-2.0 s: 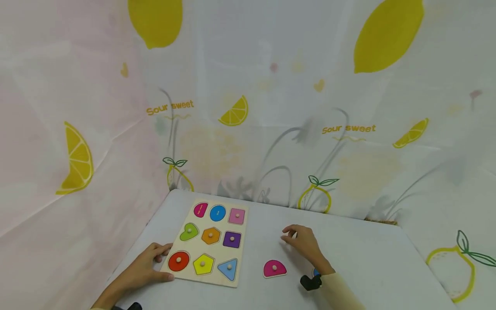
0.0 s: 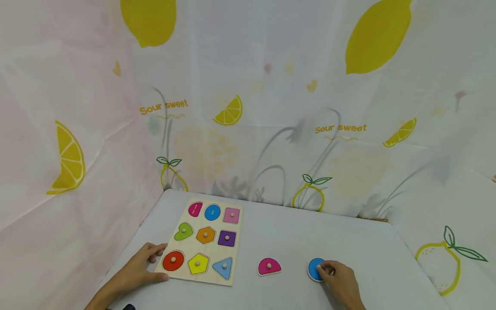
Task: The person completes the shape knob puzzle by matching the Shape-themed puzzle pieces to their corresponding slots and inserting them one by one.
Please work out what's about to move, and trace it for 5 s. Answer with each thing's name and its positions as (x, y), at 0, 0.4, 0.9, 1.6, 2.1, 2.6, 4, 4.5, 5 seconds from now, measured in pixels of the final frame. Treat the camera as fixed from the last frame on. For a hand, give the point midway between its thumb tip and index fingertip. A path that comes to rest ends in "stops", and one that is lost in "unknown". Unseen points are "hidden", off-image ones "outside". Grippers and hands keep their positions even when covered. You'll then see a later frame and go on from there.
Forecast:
blue oval puzzle piece: (318, 270) (312, 266) (301, 263) (290, 256) (279, 250) (270, 242) (243, 226) (234, 221) (226, 219)
right hand: (315, 270) (308, 266) (298, 263) (287, 256) (276, 250) (267, 242) (240, 226) (230, 221) (223, 218)

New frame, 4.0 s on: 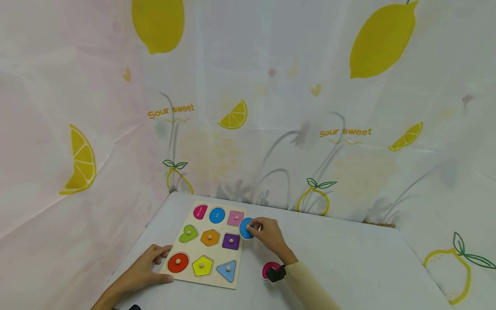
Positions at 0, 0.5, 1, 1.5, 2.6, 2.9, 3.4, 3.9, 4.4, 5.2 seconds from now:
blue oval puzzle piece: (247, 228) (238, 223) (230, 221) (225, 221) (216, 219) (216, 218) stops
right hand: (244, 229) (234, 223) (227, 221) (222, 220) (212, 220) (212, 218) (212, 214) (212, 214) (212, 214) (247, 232)

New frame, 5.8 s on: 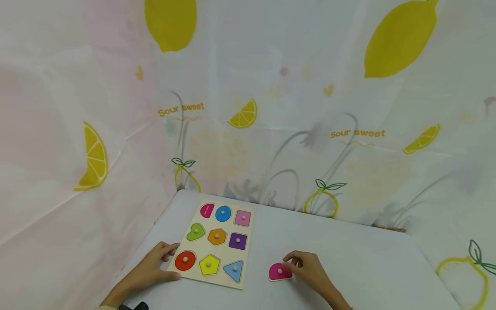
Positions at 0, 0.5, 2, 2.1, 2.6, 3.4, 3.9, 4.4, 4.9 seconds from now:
magenta semicircle puzzle piece: (280, 271) (279, 272) (281, 271) (281, 271) (278, 267) (265, 256) (256, 244) (246, 238) (240, 231)
right hand: (279, 265) (276, 278) (275, 273) (275, 272) (274, 268) (261, 257) (251, 247) (241, 239) (235, 233)

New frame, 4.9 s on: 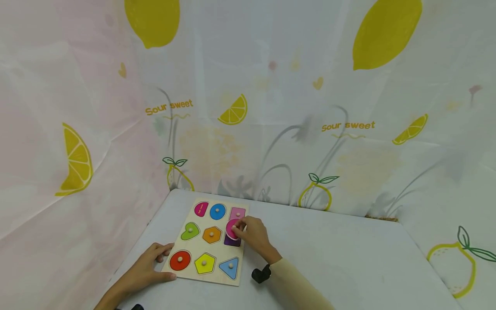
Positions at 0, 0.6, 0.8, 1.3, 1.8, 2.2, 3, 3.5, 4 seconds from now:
magenta semicircle puzzle piece: (233, 229) (221, 222) (217, 221) (210, 219) (206, 220) (204, 218) (202, 212) stops
right hand: (229, 230) (217, 223) (212, 222) (205, 219) (202, 220) (200, 219) (198, 213) (197, 210) (197, 210)

